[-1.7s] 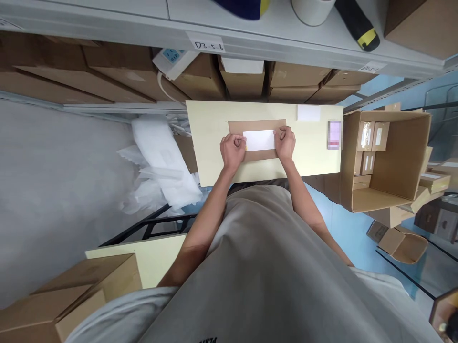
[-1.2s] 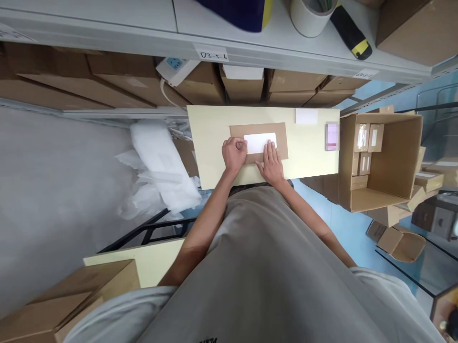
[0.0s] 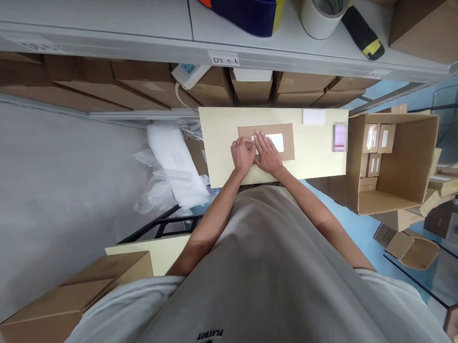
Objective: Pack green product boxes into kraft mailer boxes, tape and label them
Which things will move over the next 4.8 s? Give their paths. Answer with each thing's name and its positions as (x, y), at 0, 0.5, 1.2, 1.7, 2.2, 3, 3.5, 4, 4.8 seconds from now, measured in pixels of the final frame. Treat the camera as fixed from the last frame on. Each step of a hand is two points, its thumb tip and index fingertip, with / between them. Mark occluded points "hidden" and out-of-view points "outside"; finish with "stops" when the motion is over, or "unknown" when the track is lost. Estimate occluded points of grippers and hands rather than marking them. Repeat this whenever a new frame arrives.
white adhesive label: (269, 143) (267, 142) (268, 140) (269, 144) (268, 145) (268, 143) (266, 143) (268, 140) (279, 162)
taped kraft mailer box: (266, 143) (266, 143) (266, 143) (266, 143) (266, 143) (266, 145) (265, 146) (267, 144) (284, 164)
left hand: (251, 143)/(252, 145) (247, 145)/(249, 140) (279, 153)/(276, 137) (271, 159)/(258, 141) (267, 172)/(266, 155) (266, 173)/(265, 154) (259, 169)/(256, 152) (252, 170)/(244, 156) (259, 162)/(257, 158)
right hand: (252, 154)/(253, 136) (250, 158)/(250, 141) (264, 156)/(262, 141) (274, 157)/(276, 142) (271, 158)/(271, 144) (271, 165)/(271, 151) (275, 146)/(280, 134) (301, 155)/(290, 152) (312, 168)/(304, 161)

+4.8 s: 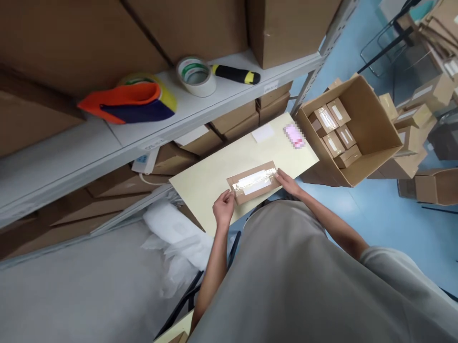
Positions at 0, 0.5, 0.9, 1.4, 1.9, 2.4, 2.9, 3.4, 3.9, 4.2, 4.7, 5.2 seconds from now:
white adhesive label: (254, 182) (299, 163) (360, 155) (345, 163) (334, 167) (329, 166) (329, 166) hidden hidden hidden hidden hidden
taped kraft mailer box: (254, 183) (307, 159) (367, 152) (347, 160) (335, 165) (333, 166) (333, 166) hidden hidden hidden hidden hidden
green product box: hidden hidden hidden hidden hidden hidden outside outside outside outside outside (255, 334)
left hand: (232, 193)/(231, 190) (293, 163)/(282, 162) (362, 160)/(353, 155) (351, 166)/(346, 166) (338, 168)/(334, 168) (347, 161)/(343, 161) (325, 166)/(323, 165) (275, 269)/(271, 267) outside outside outside outside
right hand: (273, 174)/(273, 169) (338, 156)/(324, 153) (385, 146)/(376, 147) (355, 154)/(353, 157) (343, 160)/(343, 161) (345, 157)/(344, 158) (333, 150)/(329, 147) (279, 255)/(270, 241) outside/(258, 340) outside outside outside

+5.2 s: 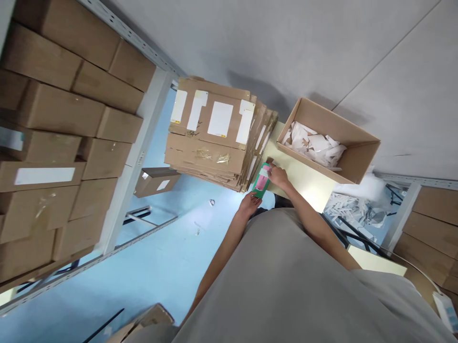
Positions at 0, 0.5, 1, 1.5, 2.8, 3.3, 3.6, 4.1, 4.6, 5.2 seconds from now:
green product box: (262, 180) (263, 184) (273, 211) (301, 259) (348, 302) (348, 308) stops
left hand: (257, 192)/(255, 192) (256, 195)/(253, 193) (260, 225)/(263, 213) (291, 264)/(295, 250) (363, 319)/(367, 315) (363, 326)/(367, 325) (365, 327)/(366, 329) (366, 331)/(366, 334) (364, 328)/(365, 329) (369, 333)/(364, 327)
right hand: (269, 171)/(269, 164) (275, 171)/(277, 166) (297, 223)/(298, 213) (335, 300)/(331, 293) outside/(361, 333) (361, 333)/(357, 323) (361, 333)/(362, 324) (359, 333)/(363, 325) (362, 342)/(365, 330) (362, 342)/(361, 328)

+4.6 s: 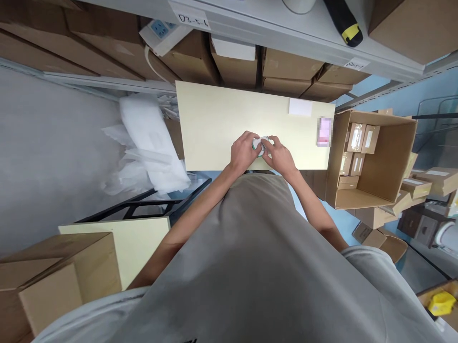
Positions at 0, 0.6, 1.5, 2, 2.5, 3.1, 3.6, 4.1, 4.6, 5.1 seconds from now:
green product box: (260, 147) (260, 147) (262, 148) (258, 147) (263, 146) (260, 146) (261, 146) (259, 147) (252, 146) (250, 148)
left hand: (257, 144)/(260, 140) (258, 139)/(259, 139) (259, 140)/(262, 141) (255, 144)/(259, 141) (258, 145)/(259, 144) (256, 144)/(260, 144) (259, 155)/(263, 142) (257, 156)/(261, 142) (242, 145)/(246, 133) (246, 152)/(247, 155)
right hand: (267, 151)/(261, 141) (267, 151)/(261, 145) (267, 153)/(264, 145) (263, 152)/(258, 145) (264, 151)/(259, 145) (265, 150)/(258, 146) (266, 151)/(262, 150) (263, 152)/(260, 148) (260, 151)/(258, 148) (253, 154)/(259, 156)

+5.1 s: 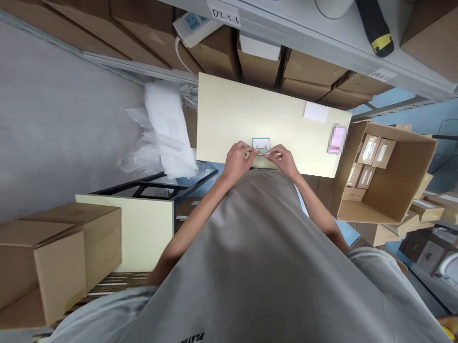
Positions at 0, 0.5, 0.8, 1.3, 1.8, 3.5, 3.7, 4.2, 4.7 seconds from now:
left hand: (257, 151)/(257, 153) (260, 154)/(258, 154) (260, 154)/(258, 156) (258, 150)/(257, 145) (262, 153)/(262, 147) (255, 160)/(263, 159) stops

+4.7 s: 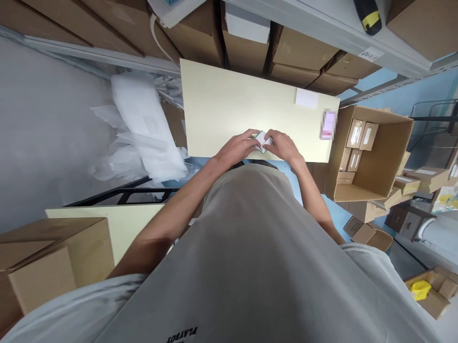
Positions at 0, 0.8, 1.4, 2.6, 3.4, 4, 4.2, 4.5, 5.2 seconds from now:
left hand: (256, 147)/(260, 150) (256, 148)/(261, 145) (258, 147)/(263, 145) (256, 149)/(255, 137) (253, 141)/(259, 135) stops

